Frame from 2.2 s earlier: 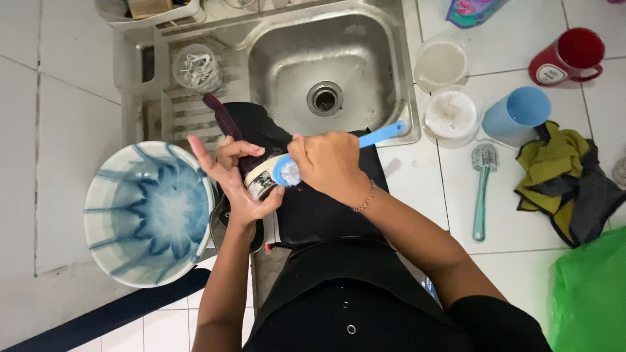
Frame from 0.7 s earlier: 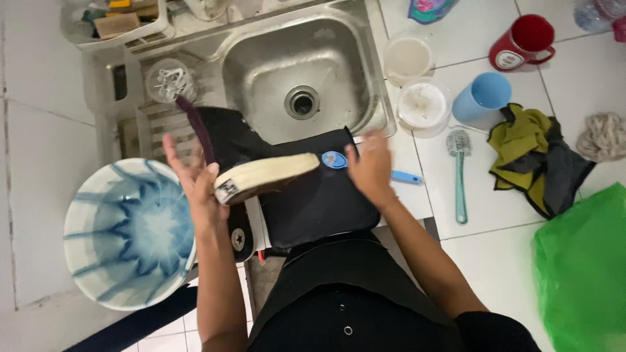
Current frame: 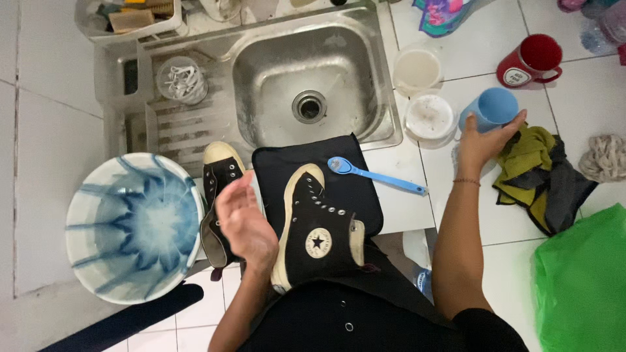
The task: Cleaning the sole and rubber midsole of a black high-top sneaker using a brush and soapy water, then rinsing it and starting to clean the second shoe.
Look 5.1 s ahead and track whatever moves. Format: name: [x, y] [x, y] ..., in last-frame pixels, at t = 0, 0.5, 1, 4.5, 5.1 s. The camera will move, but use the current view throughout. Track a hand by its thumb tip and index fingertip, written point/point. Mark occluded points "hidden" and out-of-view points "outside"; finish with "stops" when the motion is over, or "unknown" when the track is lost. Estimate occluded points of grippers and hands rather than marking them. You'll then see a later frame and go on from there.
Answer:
black high-top sneaker: [315, 230] [298, 227] [276, 129] [226, 41] [218, 50]
light blue plastic cup: [490, 111] [500, 107] [366, 81] outside outside
left hand: [248, 222]/[243, 191] [320, 243]/[298, 231] [233, 107]/[236, 127] [151, 1]/outside [137, 6]/outside
right hand: [473, 117]/[528, 116] [483, 112]/[538, 110] [364, 111]/[410, 45] [299, 31]/outside [287, 15]/outside

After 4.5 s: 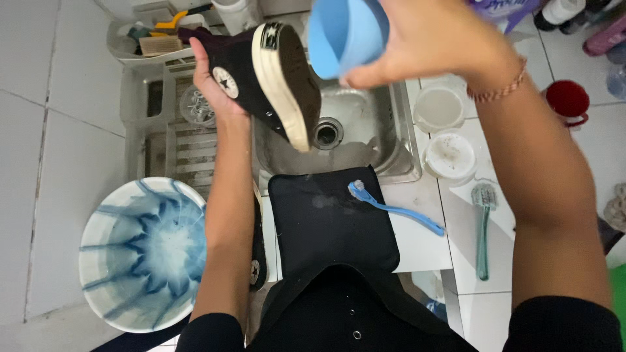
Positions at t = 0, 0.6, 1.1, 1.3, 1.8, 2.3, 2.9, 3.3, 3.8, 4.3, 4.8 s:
black high-top sneaker: [262, 80] [255, 91] [236, 111] [231, 120] [226, 81] [317, 121] [309, 194] [306, 207] stops
blue long-handled brush: [393, 209] [393, 209] [393, 209] [393, 209] [393, 209] [393, 209] [393, 209] [393, 210] [393, 213] [479, 127] [482, 112]
light blue plastic cup: [347, 34] [325, 26] [326, 32] [313, 41] [362, 60] [529, 84] [517, 137] stops
left hand: [196, 43]/[223, 39] [184, 50]/[207, 42] [177, 66]/[193, 62] [168, 80]/[176, 68] [141, 83]/[141, 55] [325, 118]/[284, 128] [294, 228]/[288, 234] [304, 279]/[310, 252] [279, 222]/[281, 217] [266, 225]/[272, 214] [278, 154]/[282, 152]
right hand: [345, 87]/[352, 38] [331, 66]/[372, 37] [342, 82]/[358, 35] [334, 95]/[317, 14] [370, 104]/[374, 49] [497, 95]/[557, 62] [494, 136]/[564, 131] [363, 207]/[365, 187] [368, 204]/[369, 195] [450, 126]/[444, 118] [437, 122]/[444, 119]

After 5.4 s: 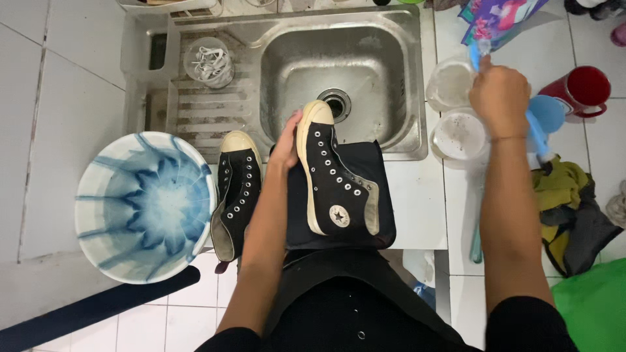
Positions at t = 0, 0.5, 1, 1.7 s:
blue long-handled brush: [509, 101] [358, 121] [357, 109] [363, 86]
left hand: [303, 115]/[312, 118] [296, 103]/[320, 109] [296, 103]/[319, 110] [309, 104]/[324, 103]
right hand: [471, 79]/[463, 77] [332, 127]/[328, 123] [330, 131]/[324, 124] [335, 125]/[329, 122]

